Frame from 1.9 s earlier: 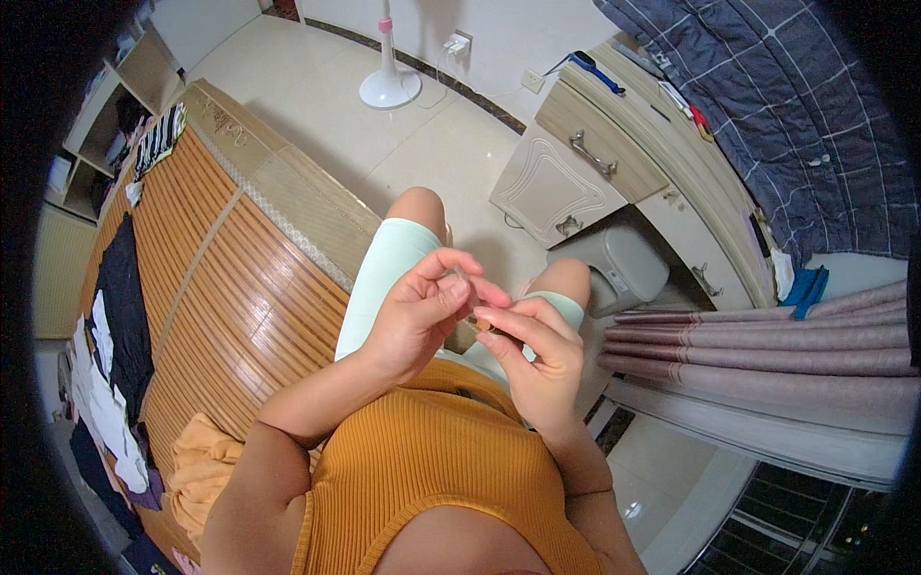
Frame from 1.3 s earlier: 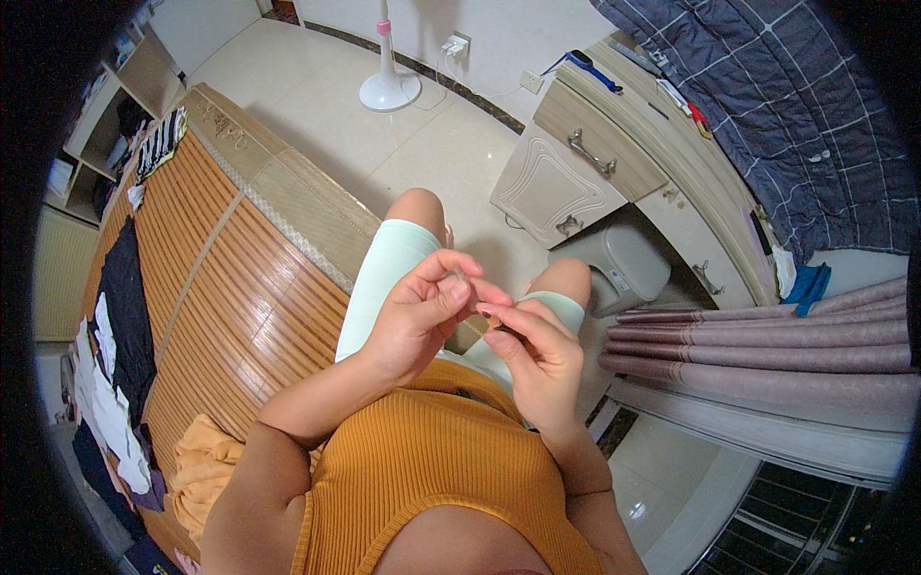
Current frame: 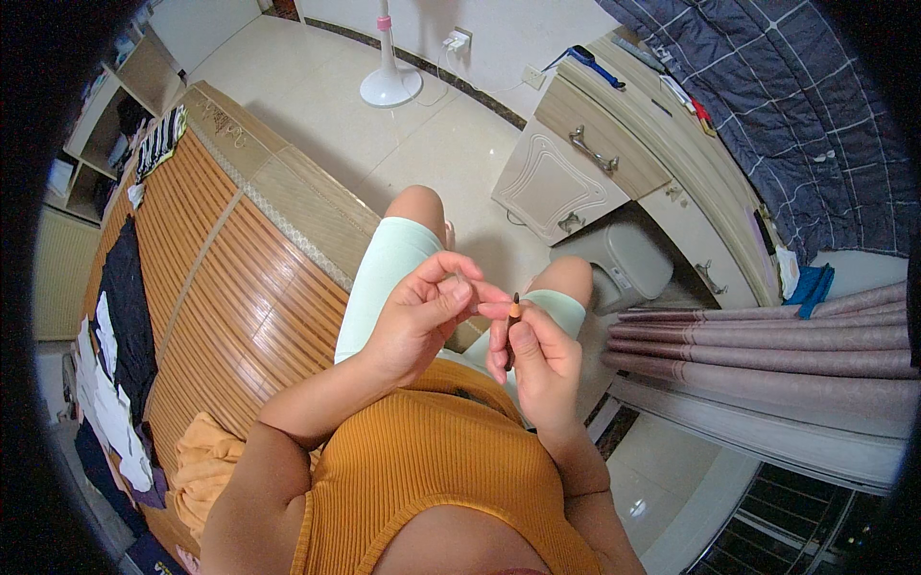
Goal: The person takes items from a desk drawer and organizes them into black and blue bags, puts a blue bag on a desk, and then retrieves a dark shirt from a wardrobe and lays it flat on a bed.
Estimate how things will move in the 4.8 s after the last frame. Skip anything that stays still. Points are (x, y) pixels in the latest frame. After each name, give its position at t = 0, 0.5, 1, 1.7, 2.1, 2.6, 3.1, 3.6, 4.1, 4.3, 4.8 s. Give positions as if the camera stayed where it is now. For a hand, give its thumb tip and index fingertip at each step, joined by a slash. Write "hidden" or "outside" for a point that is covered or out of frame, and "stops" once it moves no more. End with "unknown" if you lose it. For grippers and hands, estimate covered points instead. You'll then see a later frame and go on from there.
dark eyebrow pencil: (514, 328) (514, 328) (491, 320) (505, 297) (675, 145) (694, 132) (709, 122) (709, 122) (709, 122) (709, 122) hidden
blue smartwatch: (586, 57) (586, 57) (586, 57) (586, 57) (586, 57) (586, 57) (585, 64) (573, 78) (572, 85) stops
left hand: (463, 284)/(475, 276) (462, 279)/(474, 271) (456, 262)/(477, 262) (481, 287)/(490, 281) (417, 234)/(425, 204) (400, 227)/(405, 219) (463, 259)/(459, 255) (489, 260)/(482, 251) (454, 251)/(444, 245) (429, 204)/(420, 203) (434, 239)/(426, 239)
right hand: (516, 324)/(484, 311) (519, 320)/(484, 311) (493, 328)/(481, 308) (479, 309)/(476, 305) (663, 160)/(662, 158) (687, 149)/(690, 138) (588, 87)/(601, 71) (574, 87)/(582, 75) (580, 92)/(594, 79) (636, 117)/(652, 106) (690, 165)/(693, 157)

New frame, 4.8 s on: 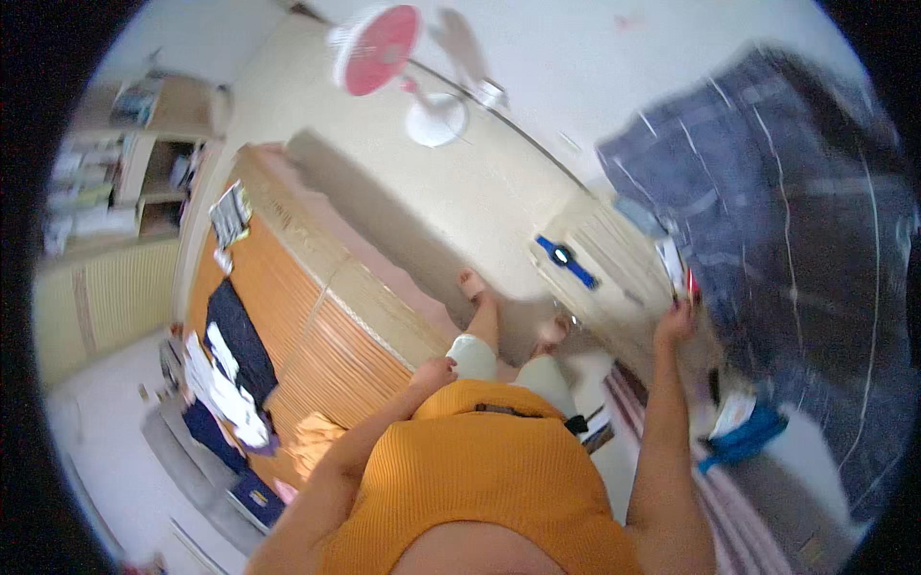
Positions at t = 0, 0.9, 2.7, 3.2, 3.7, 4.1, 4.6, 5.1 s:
left hand: (454, 377)/(453, 366) (391, 270)/(414, 267) (207, 82)/(214, 88) (217, 55)/(224, 60) (208, 42)/(213, 46) (226, 20)/(231, 24) outside outside
right hand: (674, 305)/(681, 296) (425, 226)/(426, 221) (251, 13)/(254, 12) unknown

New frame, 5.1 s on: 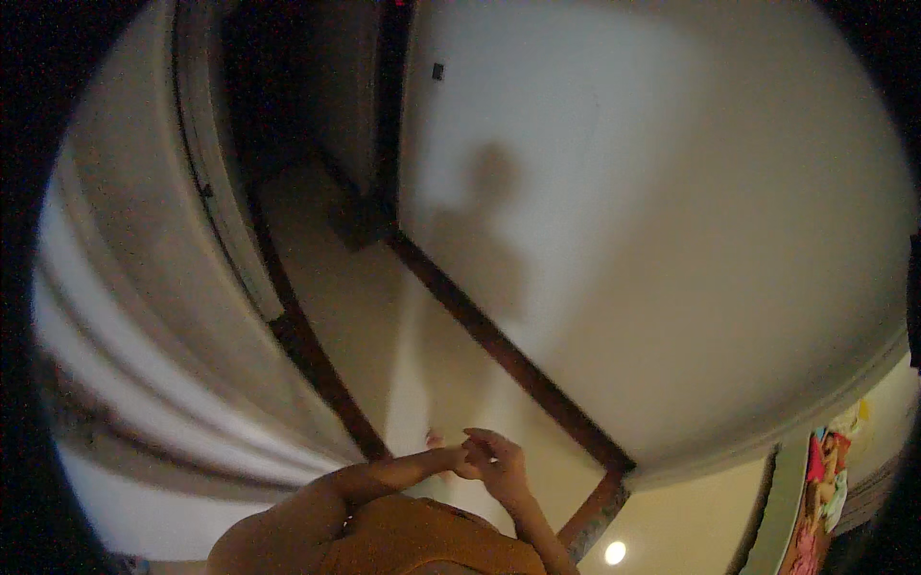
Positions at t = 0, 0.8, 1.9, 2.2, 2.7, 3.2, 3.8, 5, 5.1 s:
left hand: (492, 478)/(487, 475) (382, 372)/(383, 378) (398, 365)/(399, 371) (396, 350)/(396, 358) (399, 337)/(394, 345) (426, 340)/(423, 350) (441, 456)/(434, 454) outside outside
right hand: (475, 448)/(469, 434) (429, 176)/(425, 179) (451, 126)/(454, 133) (448, 114)/(451, 123) (446, 136)/(446, 138) (413, 340)/(412, 345) (449, 464)/(446, 471) outside outside

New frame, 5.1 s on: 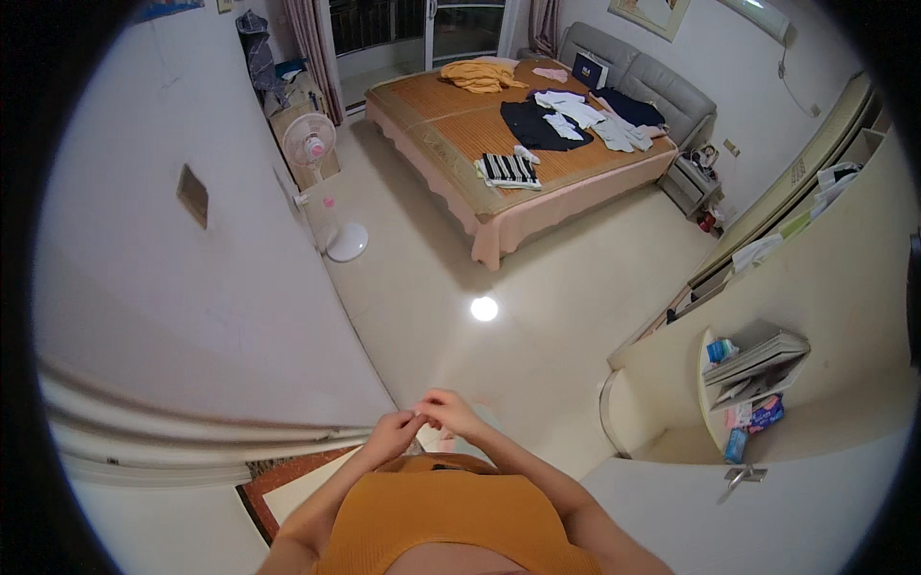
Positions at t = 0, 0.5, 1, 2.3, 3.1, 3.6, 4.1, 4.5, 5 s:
left hand: (424, 420)/(421, 428) (359, 366)/(354, 370) (388, 332)/(379, 326) (435, 319)/(431, 325) (562, 279)/(558, 282) (587, 228)/(582, 231) (595, 205)/(591, 209) (602, 201)/(598, 205) (606, 220)/(600, 222)
right hand: (418, 404)/(423, 412) (351, 364)/(364, 360) (379, 322)/(382, 321) (493, 257)/(489, 217) (674, 255)/(678, 252) (692, 121)/(703, 109) (677, 89)/(686, 85) (667, 97)/(662, 102) (675, 144)/(679, 143)

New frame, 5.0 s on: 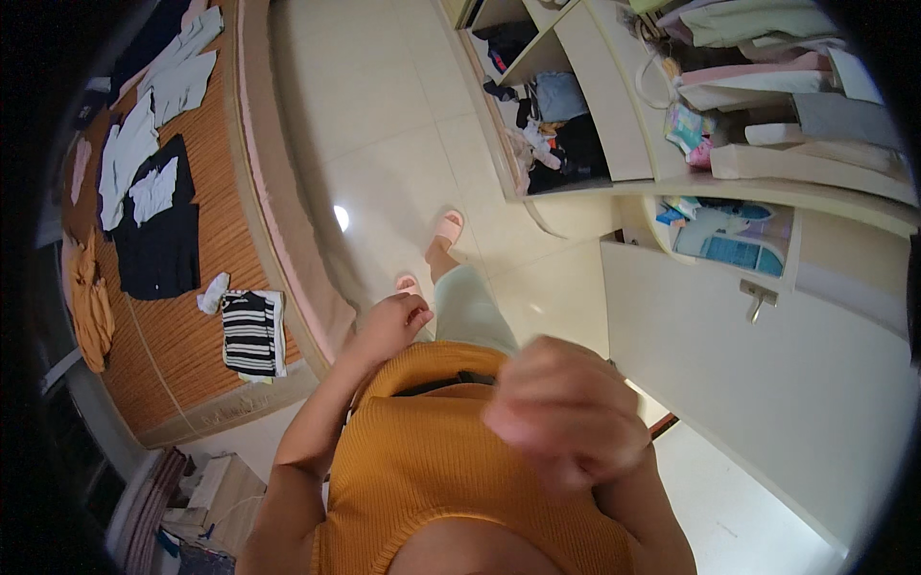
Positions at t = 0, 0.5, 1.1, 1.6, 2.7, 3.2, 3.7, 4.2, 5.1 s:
folded light blue denim garment: (560, 96) (560, 96) (560, 96) (560, 96) (600, 113) (599, 114) (601, 116) (598, 114) (622, 111)
left hand: (429, 317)/(422, 315) (399, 279)/(389, 274) (364, 233)/(356, 242) (464, 144)/(457, 147) (535, 99)/(534, 99) (562, 94)/(555, 90) (579, 118)/(582, 106) (554, 96)/(549, 91) (578, 71)/(581, 68)
right hand: (511, 438)/(505, 414) (496, 288)/(500, 280) (483, 255)/(476, 254) (521, 125)/(536, 125) (618, 116)/(620, 116) (617, 116)/(620, 117) (620, 122)/(621, 121) (618, 120)/(620, 120) (625, 91)/(643, 91)

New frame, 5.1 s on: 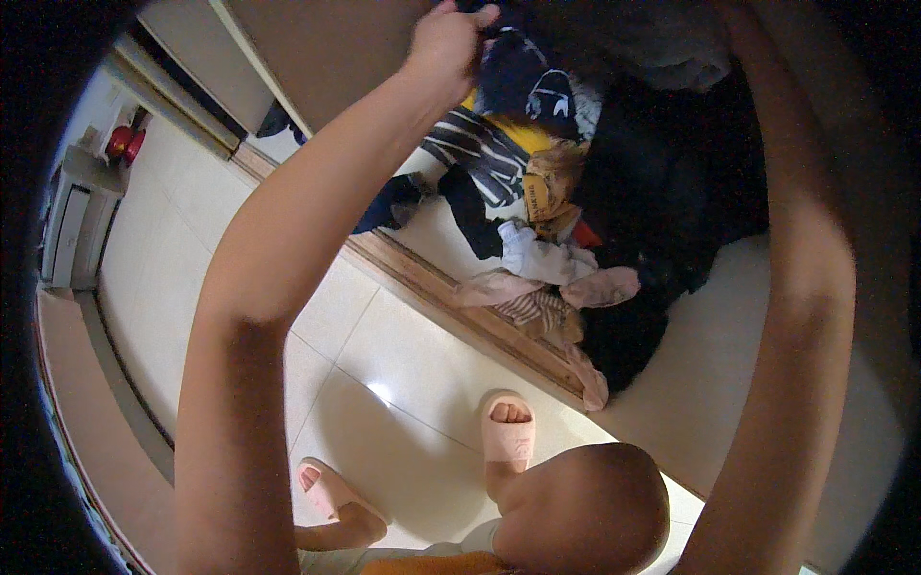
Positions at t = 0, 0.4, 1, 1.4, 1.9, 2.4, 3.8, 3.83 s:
folded light blue denim garment: (655, 43) (568, 82) (513, 113) (513, 113) (513, 113) (513, 113) hidden hidden
navy T-shirt with white lettering: (521, 72) (287, 298) (156, 340) (190, 387) (248, 482) hidden hidden hidden
left hand: (473, 8)/(474, 3) (250, 242)/(269, 223) (114, 366)/(97, 324) (209, 455)/(209, 400) (229, 493)/(235, 477) unknown
right hand: outside (525, 78)/(534, 38) (239, 287)/(234, 302) (199, 487)/(190, 378) (296, 478)/(308, 472) unknown

